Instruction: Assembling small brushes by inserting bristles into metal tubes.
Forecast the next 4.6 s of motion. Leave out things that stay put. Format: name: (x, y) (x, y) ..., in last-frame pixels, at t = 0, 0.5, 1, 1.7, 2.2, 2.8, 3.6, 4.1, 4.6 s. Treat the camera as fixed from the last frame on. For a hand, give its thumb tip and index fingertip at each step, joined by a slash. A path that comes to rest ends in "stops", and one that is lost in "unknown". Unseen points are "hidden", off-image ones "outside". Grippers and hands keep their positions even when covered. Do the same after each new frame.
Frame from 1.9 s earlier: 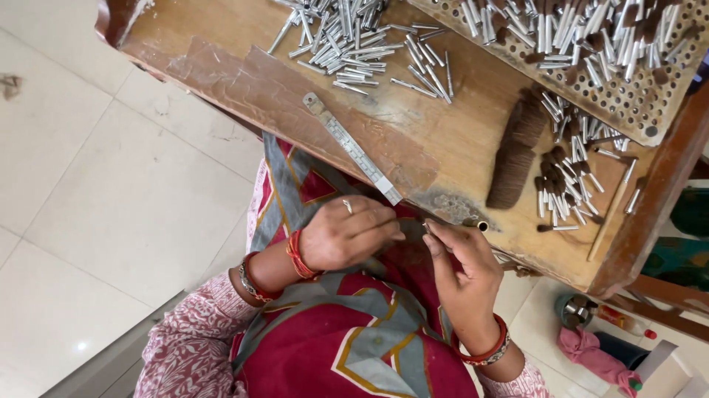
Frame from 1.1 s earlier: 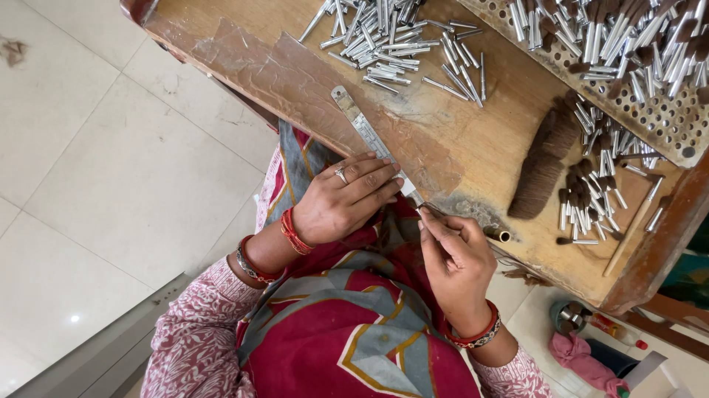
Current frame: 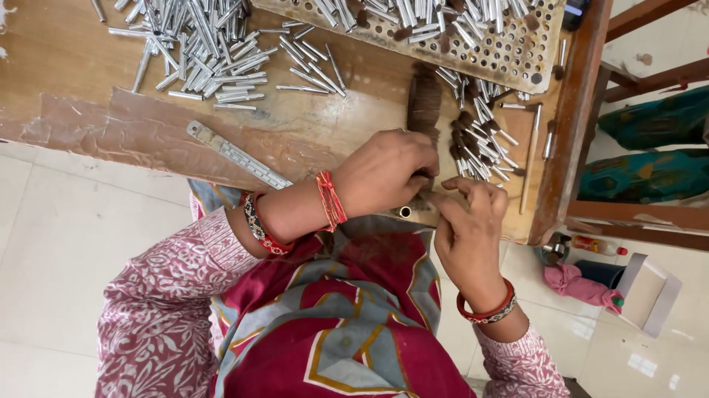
small tuft of brown bristles: hidden hidden hidden hidden (405, 240) (415, 194) stops
left hand: (420, 182)/(424, 175) (418, 189)/(428, 160) (417, 190)/(432, 155) (363, 191)/(356, 171) (395, 253)/(398, 235) (416, 186)/(410, 170) (420, 176)/(425, 155) (418, 180)/(429, 155) (429, 173)/(425, 153)
right hand: (449, 215)/(426, 195) (428, 212)/(426, 203) (431, 215)/(428, 206) (425, 223)/(418, 207) (415, 249)/(413, 239) (420, 207)/(418, 191) (443, 200)/(425, 189) (441, 206)/(426, 188) (423, 211)/(426, 191)

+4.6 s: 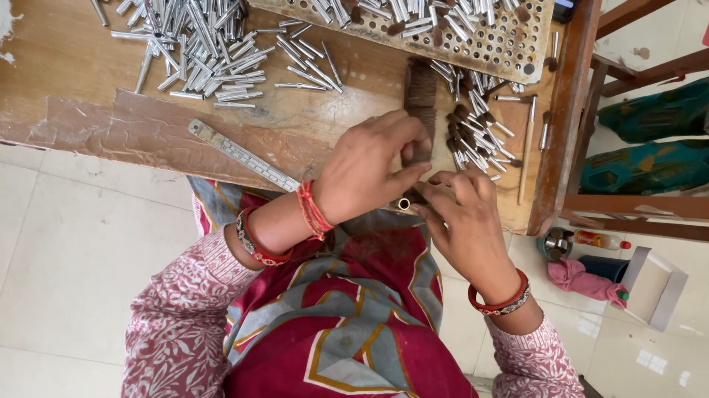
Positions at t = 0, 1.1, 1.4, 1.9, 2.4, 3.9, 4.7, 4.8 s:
small tuft of brown bristles: (413, 196) (403, 238) (406, 244) (416, 218) (405, 208) stops
left hand: (422, 169)/(418, 150) (395, 245)/(394, 239) (400, 249)/(401, 247) (391, 217)/(392, 199) (392, 220)/(401, 205) (275, 93)/(282, 85) (355, 187)/(358, 158) (391, 221)/(387, 194)
right hand: (419, 208)/(421, 188) (409, 249)/(408, 238) (407, 255)/(410, 239) (425, 221)/(424, 213) (410, 222)/(414, 205) (402, 213)/(405, 197) (402, 215)/(402, 197) (409, 215)/(411, 197)

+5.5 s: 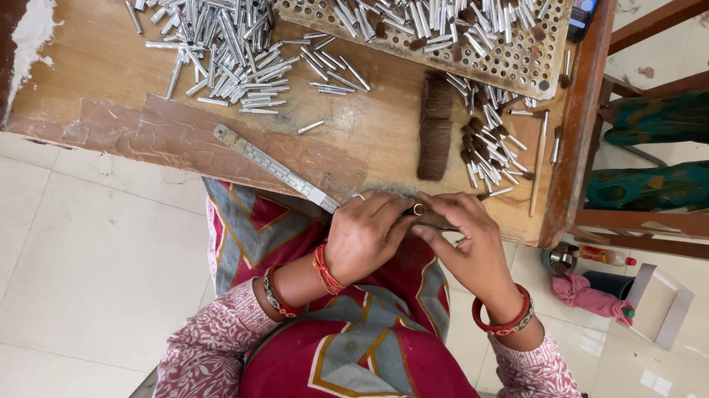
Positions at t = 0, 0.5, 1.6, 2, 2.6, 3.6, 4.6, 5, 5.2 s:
silver metal tube: (310, 127) (310, 127) (310, 127) (310, 127) (310, 127) (417, 248) (411, 238) (414, 243) (413, 246)
small tuft of brown bristles: (419, 208) (416, 207) (424, 247) (418, 250) (399, 238) (424, 256) (419, 243) (420, 247) (420, 250)
left hand: (409, 219)/(408, 203) (412, 223)/(408, 209) (409, 247)/(413, 250) (405, 250)/(405, 252) (390, 236)/(393, 233) (403, 235)/(407, 233) (401, 229)/(400, 226) (402, 236)/(403, 230) (403, 237)/(403, 232)
right hand: (419, 232)/(424, 200) (419, 214)/(419, 201) (439, 252)/(438, 240) (413, 266)/(418, 233) (418, 254)/(416, 239) (429, 255)/(436, 246) (425, 250)/(426, 231) (424, 255)/(425, 234) (421, 257)/(421, 237)

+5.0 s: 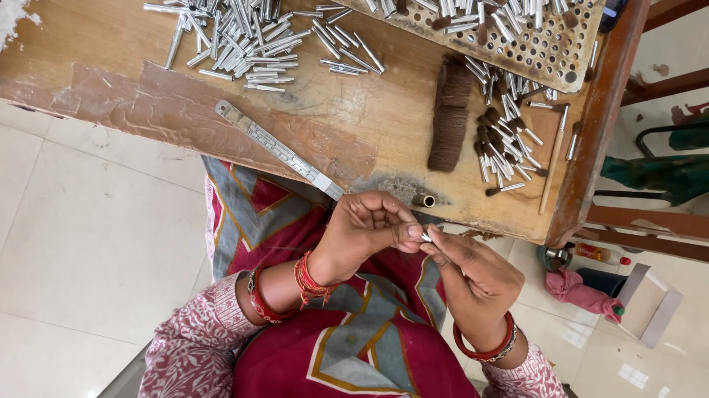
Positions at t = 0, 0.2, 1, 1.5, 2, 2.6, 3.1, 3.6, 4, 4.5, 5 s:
silver metal tube: (424, 235) (423, 239) (427, 241) (425, 232) (419, 224) (388, 183) (399, 183) (403, 173) (425, 212) (430, 225) (425, 224)
thin wooden stick with metal tip: (553, 159) (553, 159) (553, 159) (553, 159) (553, 159) (570, 166) (448, 233) (470, 233) (574, 158) stops
small tuft of brown bristles: (430, 240) (429, 243) (435, 246) (435, 237) (431, 236) (402, 191) (410, 196) (400, 161) (410, 180) (421, 203) (433, 225)
left hand: (411, 228)/(412, 221) (411, 228)/(412, 223) (407, 229)/(410, 224) (403, 228)/(407, 220) (414, 234)/(421, 223) (383, 188)/(387, 179) (392, 188)/(392, 176) (399, 189)/(400, 174) (419, 222)/(421, 207) (423, 236)/(423, 227) (417, 236)/(415, 218)
right hand: (433, 248)/(436, 227) (430, 250)/(432, 229) (440, 254)/(443, 236) (421, 262)/(440, 230) (429, 240)/(439, 227) (564, 171)/(585, 148) (444, 239)/(442, 217) (468, 238)/(466, 216) (493, 203)/(500, 191) (437, 229)/(439, 219) (427, 232)/(431, 220)

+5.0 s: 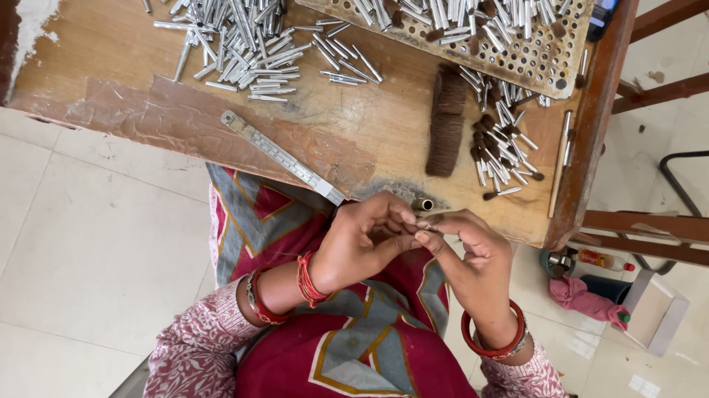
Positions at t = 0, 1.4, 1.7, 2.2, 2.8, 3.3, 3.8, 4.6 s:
silver metal tube: (423, 229) (355, 211) (496, 162) hidden hidden hidden hidden hidden
long bundle of brown bristles: (446, 121) (446, 121) (446, 121) (462, 129) (462, 142) (461, 145) (462, 142) (462, 127)
small tuft of brown bristles: (431, 230) (344, 203) (493, 146) hidden hidden hidden hidden hidden
left hand: (416, 241)/(413, 223) (319, 209)/(322, 186) (373, 177)/(375, 153) (468, 132)/(465, 106) (455, 171)/(481, 98) (444, 184)/(481, 100) (451, 194)/(480, 104) (407, 201)/(406, 179)
right hand: (425, 236)/(429, 224) (364, 220)/(361, 205) (495, 175)/(507, 160) (475, 224)/(464, 201) (477, 214)/(458, 194) (462, 208)/(459, 197) (463, 215)/(459, 206) (449, 226)/(449, 211)

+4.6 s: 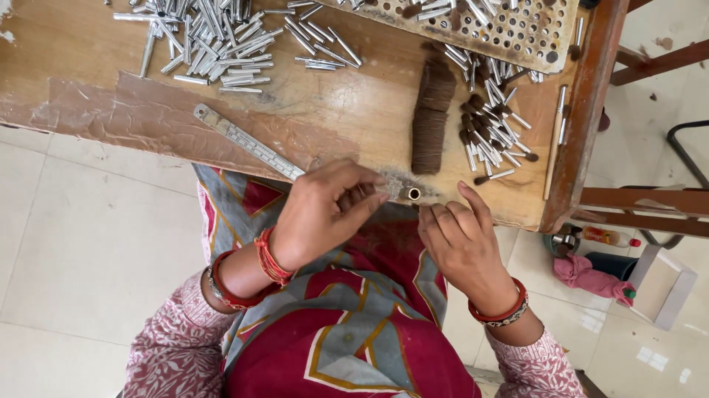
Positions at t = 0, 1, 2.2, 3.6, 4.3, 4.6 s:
small brass cylinder mould: (413, 193) (413, 193) (415, 209) (421, 203) stops
small tuft of brown bristles: (421, 208) (419, 239) (416, 206) stops
left hand: (377, 199)/(376, 176) (409, 244)/(416, 247) (403, 218)/(407, 188) (320, 104)/(326, 89) (417, 221)/(406, 193) (418, 220)/(406, 192)
right hand: (427, 221)/(425, 205) (422, 248)/(424, 235) (419, 232)/(430, 201) (417, 212)/(423, 196) (424, 217)/(420, 192) (425, 217)/(420, 192)

